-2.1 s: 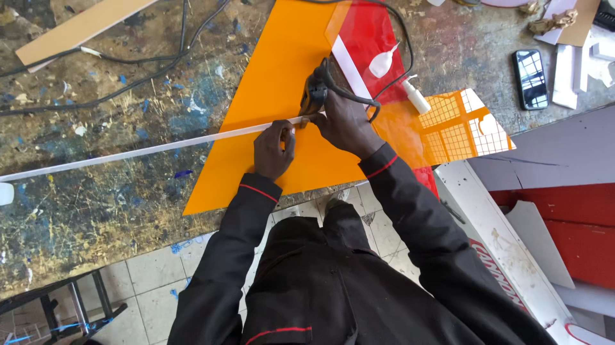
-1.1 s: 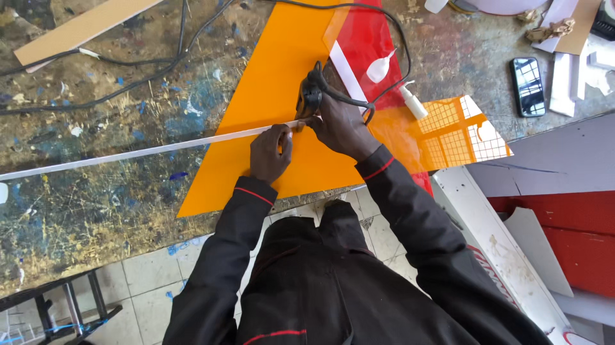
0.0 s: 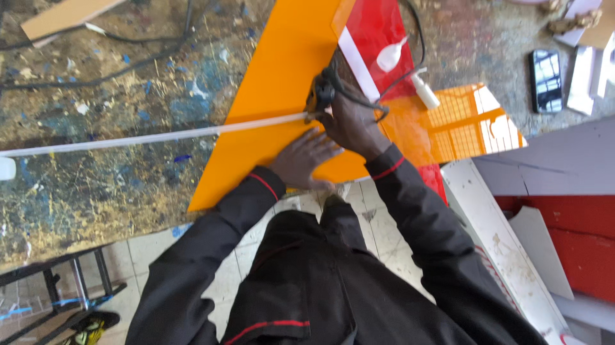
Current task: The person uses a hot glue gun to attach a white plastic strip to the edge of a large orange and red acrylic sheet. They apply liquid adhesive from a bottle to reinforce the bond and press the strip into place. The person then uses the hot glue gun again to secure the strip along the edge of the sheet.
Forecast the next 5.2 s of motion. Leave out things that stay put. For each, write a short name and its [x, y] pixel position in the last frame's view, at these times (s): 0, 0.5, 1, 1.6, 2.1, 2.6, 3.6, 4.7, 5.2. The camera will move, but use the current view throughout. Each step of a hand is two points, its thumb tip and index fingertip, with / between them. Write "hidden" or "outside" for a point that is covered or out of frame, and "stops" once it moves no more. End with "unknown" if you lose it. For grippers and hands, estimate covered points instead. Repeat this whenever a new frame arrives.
black corded heating iron: [323, 91] [324, 96] [326, 96] [325, 113] [319, 117] [319, 109] [354, 104] [368, 123] [353, 116]
long white plastic strip: [192, 133] [192, 133] [192, 133] [192, 133] [192, 133] [192, 133] [192, 133] [237, 126] [242, 122]
orange and red acrylic sheet: [297, 100] [298, 105] [298, 111] [302, 131] [295, 134] [295, 129] [310, 117] [304, 100] [304, 100]
left hand: [333, 191]/[340, 150] [338, 190]/[346, 151] [348, 190]/[349, 152] [364, 195]/[354, 157] [369, 188]/[353, 156] [372, 178]/[354, 147] [333, 167]/[338, 167] [289, 127]/[296, 131] [296, 123]/[300, 122]
right hand: [309, 113]/[318, 97] [318, 118]/[321, 95] [327, 120]/[329, 106] [329, 136]/[330, 119] [321, 141]/[317, 110] [322, 133]/[316, 102] [341, 117]/[333, 109] [331, 114]/[331, 105] [334, 119]/[344, 99]

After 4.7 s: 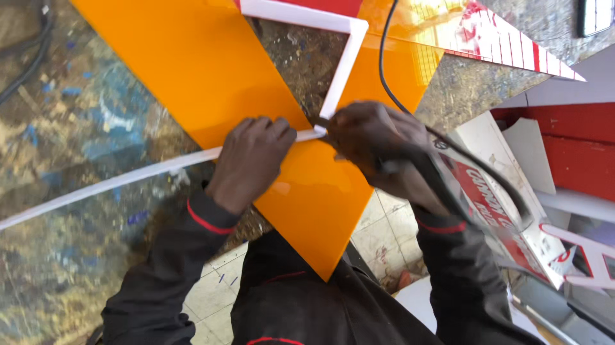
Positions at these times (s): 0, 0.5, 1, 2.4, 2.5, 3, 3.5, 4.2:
black corded heating iron: [399, 158] [381, 166] [388, 155] [388, 165] [388, 167] [384, 161] [386, 160] [381, 138]
long white plastic strip: [197, 157] [202, 147] [203, 143] [190, 139] [190, 140] [191, 143] [191, 154] [174, 162]
left hand: [271, 141]/[281, 145] [280, 138]/[286, 133] [281, 127]/[286, 128] [280, 126]/[278, 139] [281, 127]/[279, 139] [276, 130]/[279, 139] [322, 149]/[309, 123] [324, 141]/[307, 128]
right hand: [338, 143]/[337, 132] [346, 159]/[361, 132] [341, 162]/[366, 135] [325, 165]/[343, 135] [325, 166]/[344, 136] [324, 161]/[344, 130] [325, 161]/[339, 134] [328, 162]/[328, 150]

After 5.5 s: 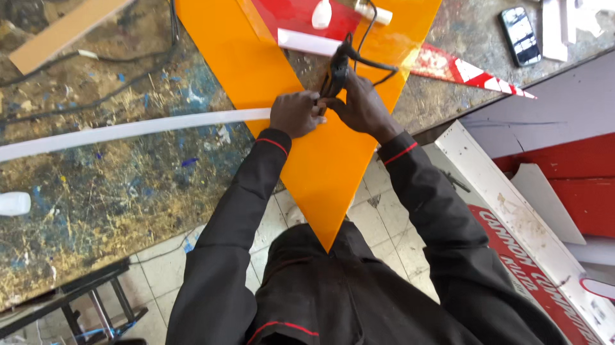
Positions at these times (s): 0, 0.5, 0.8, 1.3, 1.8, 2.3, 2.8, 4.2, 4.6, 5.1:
left hand: [321, 115]/[318, 99] [299, 112]/[311, 106] [282, 114]/[293, 110] [293, 113]/[294, 110] [292, 110]/[293, 109] [291, 111]/[293, 110] [285, 109]/[295, 107] [275, 111]/[271, 99] [275, 118]/[273, 96] [280, 117]/[280, 108]

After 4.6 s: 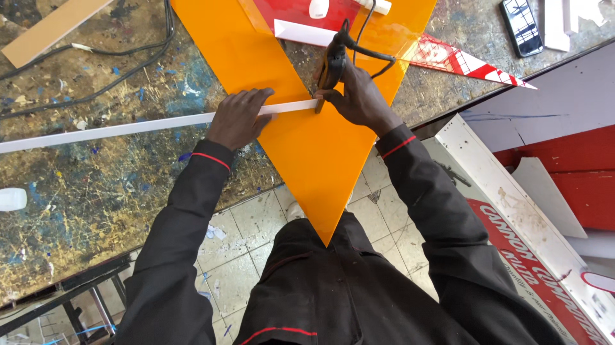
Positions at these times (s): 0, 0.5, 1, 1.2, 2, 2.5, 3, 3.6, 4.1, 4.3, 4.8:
black corded heating iron: [333, 61] [334, 62] [334, 61] [334, 64] [335, 61] [334, 64] [332, 63] [340, 68] [345, 80] [343, 79] [471, 47]
long white plastic strip: [192, 120] [193, 122] [188, 122] [169, 127] [189, 123] [193, 128] stops
orange and red acrylic sheet: [298, 92] [298, 92] [298, 92] [298, 92] [298, 92] [298, 92] [298, 92] [297, 100] [305, 103] [300, 106] [326, 110]
left hand: [273, 115]/[271, 92] [278, 113]/[278, 105] [251, 124]/[271, 97] [226, 93]/[235, 85] [255, 120]/[266, 105] [265, 145]/[270, 119] [297, 202]/[312, 167] [305, 208]/[316, 172] [318, 218]/[320, 184] [309, 214]/[318, 179] [320, 207]/[320, 173]
right hand: [316, 91]/[320, 77] [316, 91]/[321, 78] [316, 92]/[322, 77] [314, 93]/[319, 78] [322, 92]/[324, 67] [322, 92]/[326, 63] [315, 93]/[325, 78] [320, 99]/[323, 83] [326, 108]/[332, 92] [327, 106]/[333, 88] [459, 52]/[462, 31]

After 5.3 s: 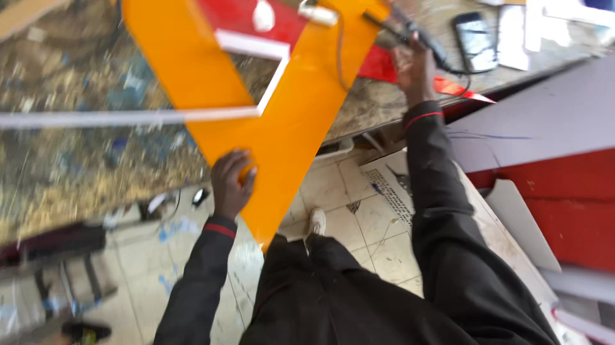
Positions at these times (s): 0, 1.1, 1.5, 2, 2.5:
black corded heating iron: [413, 34] [424, 70] hidden hidden hidden
orange and red acrylic sheet: [245, 101] [222, 163] [199, 166] [205, 164] [230, 142]
left hand: [253, 166]/[252, 159] [224, 215]/[192, 197] [219, 221]/[197, 209] [241, 210]/[224, 202] [268, 194]/[251, 181]
right hand: [415, 31]/[415, 31] [298, 180]/[314, 162] [285, 171]/[292, 149] [259, 248]/[269, 195] [296, 221]/[290, 179]

